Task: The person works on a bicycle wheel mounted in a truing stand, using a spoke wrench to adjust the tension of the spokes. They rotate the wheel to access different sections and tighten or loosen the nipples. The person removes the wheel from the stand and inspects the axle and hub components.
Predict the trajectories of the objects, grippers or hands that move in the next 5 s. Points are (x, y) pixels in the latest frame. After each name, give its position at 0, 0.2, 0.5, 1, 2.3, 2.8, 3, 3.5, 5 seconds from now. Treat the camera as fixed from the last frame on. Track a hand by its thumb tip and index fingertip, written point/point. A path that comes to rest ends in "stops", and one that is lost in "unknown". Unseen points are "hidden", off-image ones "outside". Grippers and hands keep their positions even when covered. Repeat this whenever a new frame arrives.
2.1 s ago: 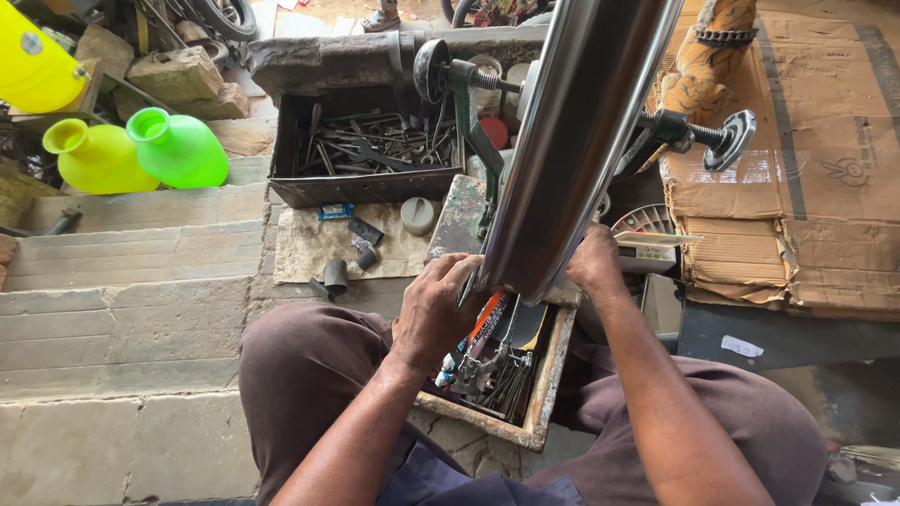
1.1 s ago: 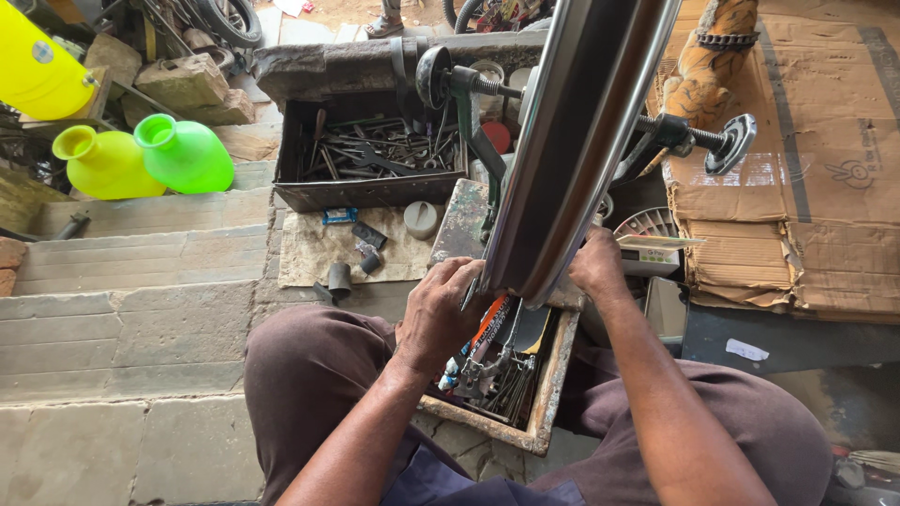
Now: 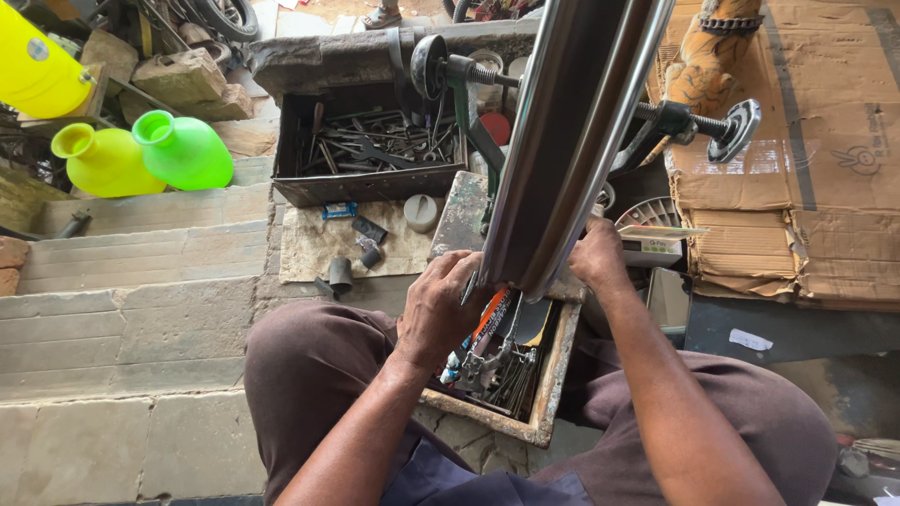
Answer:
spoked metal bicycle wheel: (570, 129) (564, 135) (555, 146) (553, 146) (555, 148) (558, 146) (559, 146) (559, 146) (555, 156)

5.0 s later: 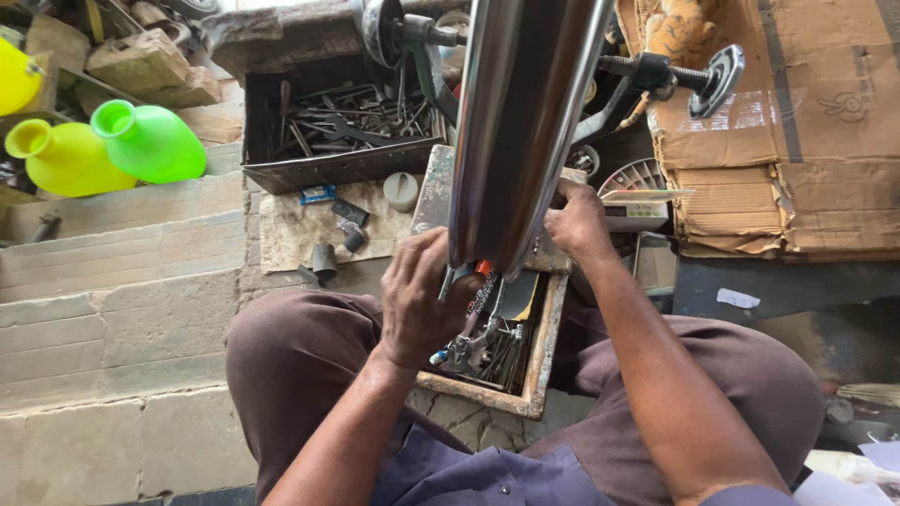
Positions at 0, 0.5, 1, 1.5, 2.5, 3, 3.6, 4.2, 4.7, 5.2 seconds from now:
spoked metal bicycle wheel: (523, 118) (519, 120) (521, 120) (526, 119) (461, 118) (459, 121) (468, 102) (484, 103) (499, 120) (461, 121)
left hand: (480, 275)/(457, 231) (479, 266)/(464, 233) (475, 262)/(465, 240) (466, 261)/(469, 235) (458, 267)/(461, 255) (461, 267)/(461, 256) (449, 271)/(445, 268) (455, 261)/(459, 257) (463, 264)/(465, 251) (457, 266)/(460, 260)
right hand: (527, 205)/(539, 187) (523, 201)/(539, 190) (525, 209)/(538, 189) (533, 212)/(539, 188) (504, 203)/(508, 179) (485, 219)/(494, 200) (484, 231)/(478, 229) (501, 219)/(484, 203) (502, 232)/(499, 234) (493, 227)/(492, 211)

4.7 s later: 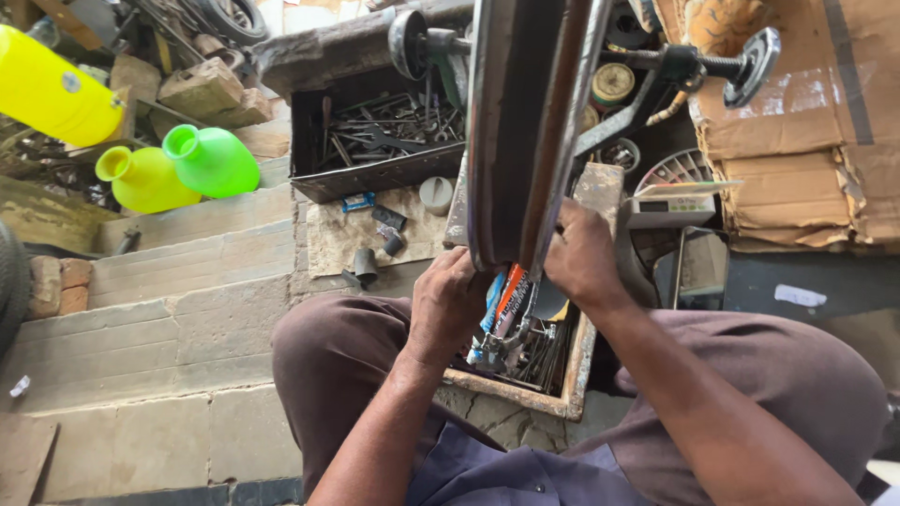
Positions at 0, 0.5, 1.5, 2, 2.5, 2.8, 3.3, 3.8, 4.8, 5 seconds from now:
spoked metal bicycle wheel: (527, 119) (489, 123) (509, 123) (524, 123) (524, 123) (524, 123) (524, 123) (524, 123) (564, 91) (574, 84)
right hand: (535, 232)/(531, 234) (525, 228)/(524, 211) (621, 152)/(621, 141) (616, 158)/(614, 160) (560, 212)/(581, 199) stops

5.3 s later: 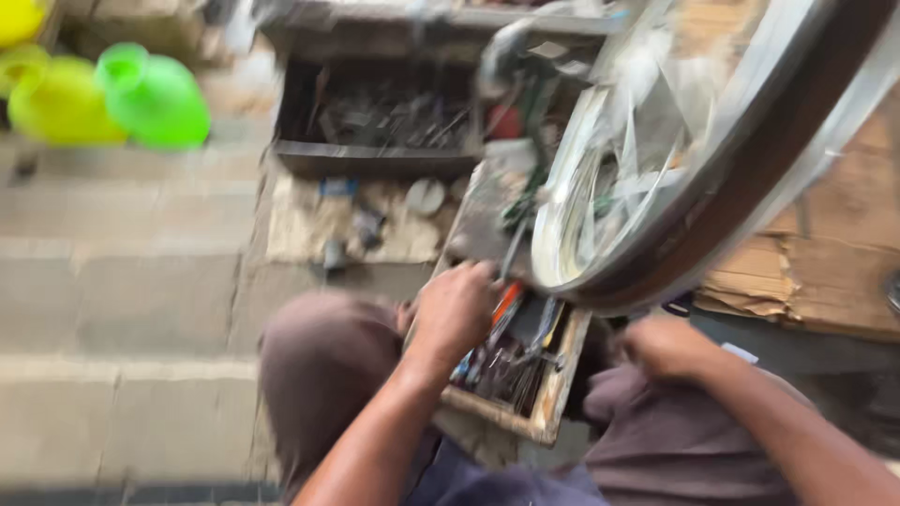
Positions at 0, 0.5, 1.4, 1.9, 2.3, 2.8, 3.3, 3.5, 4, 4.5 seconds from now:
left hand: (497, 282)/(487, 281) (519, 319)/(507, 315) (509, 305)/(499, 297) (482, 307)/(469, 305) (476, 305)/(462, 304) (474, 304)/(461, 301) (473, 303)/(460, 300) (471, 303)/(459, 299) (472, 304)/(459, 299) (492, 291)/(481, 280)
right hand: (628, 346)/(616, 337) (631, 317)/(624, 308) (619, 279)/(625, 254) (553, 219)/(575, 217) (539, 216)/(572, 215) (536, 214)/(570, 215) (533, 216)/(572, 218) (535, 233)/(555, 226) (536, 234)/(558, 232) (534, 234)/(556, 234)

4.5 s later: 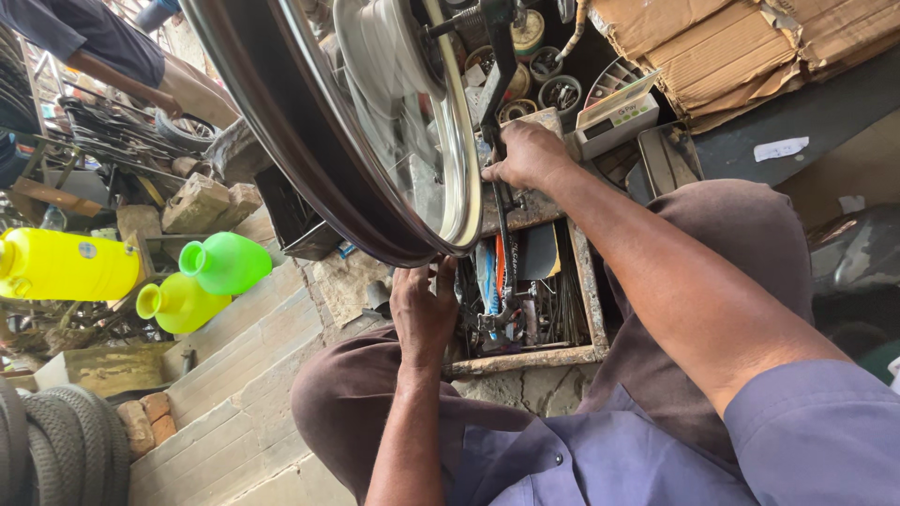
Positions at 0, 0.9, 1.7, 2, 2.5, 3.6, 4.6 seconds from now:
spoked metal bicycle wheel: (352, 101) (353, 80) (348, 77) (344, 78) (342, 79) (344, 84) (334, 75)
small round spoke wrench: hidden hidden hidden hidden hidden (461, 162) (437, 170)
left hand: (452, 258)/(441, 254) (430, 260)/(430, 243) (428, 261)/(428, 244) (427, 261)/(428, 242) (428, 260)/(427, 240) (428, 260)/(429, 237) (392, 196)/(416, 195)
right hand: (483, 177)/(507, 160) (479, 184)/(502, 158) (476, 182)/(503, 156) (474, 181)/(503, 153) (473, 182)/(501, 156) (448, 165)/(474, 165) (436, 170)/(448, 194)

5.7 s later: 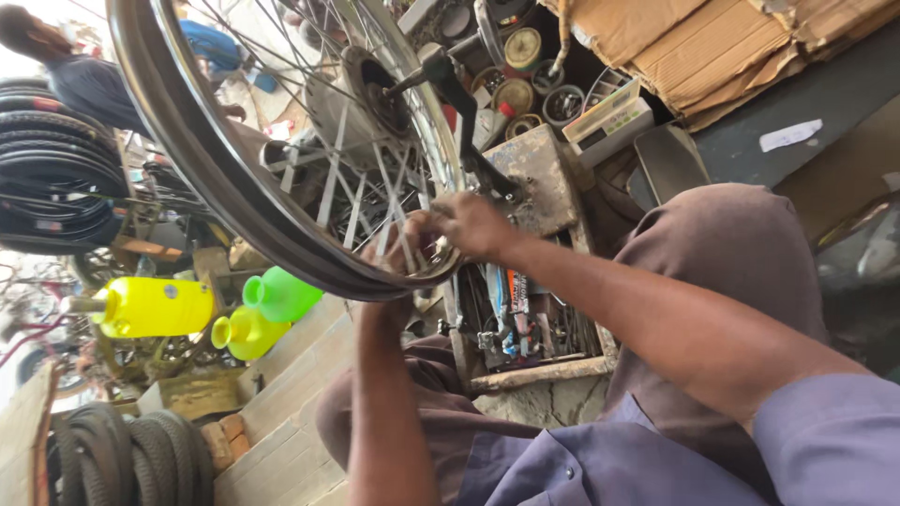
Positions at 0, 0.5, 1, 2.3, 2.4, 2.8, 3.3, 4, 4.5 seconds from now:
spoked metal bicycle wheel: (316, 134) (351, 162) (415, 153) (382, 180) (378, 185) (366, 193) (378, 190) stops
small round spoke wrench: (440, 212) (451, 197) hidden (472, 201) (471, 200) (458, 213) (451, 218) (471, 200) (466, 198)
left hand: (411, 229)/(423, 224) (430, 228)/(433, 215) (436, 210)/(437, 196) (433, 217)/(435, 207) (428, 225)/(430, 200) (423, 222)/(440, 189) (440, 221)/(445, 200) (439, 205)/(451, 197) (436, 206)/(452, 200)
right hand: (414, 210)/(430, 204) (430, 204)/(447, 194) (464, 165)/(465, 173) (482, 201)/(467, 170) (475, 199)/(466, 179) (464, 213)/(456, 195) (450, 219)/(445, 202) (467, 193)/(459, 186) (466, 191)/(462, 181)

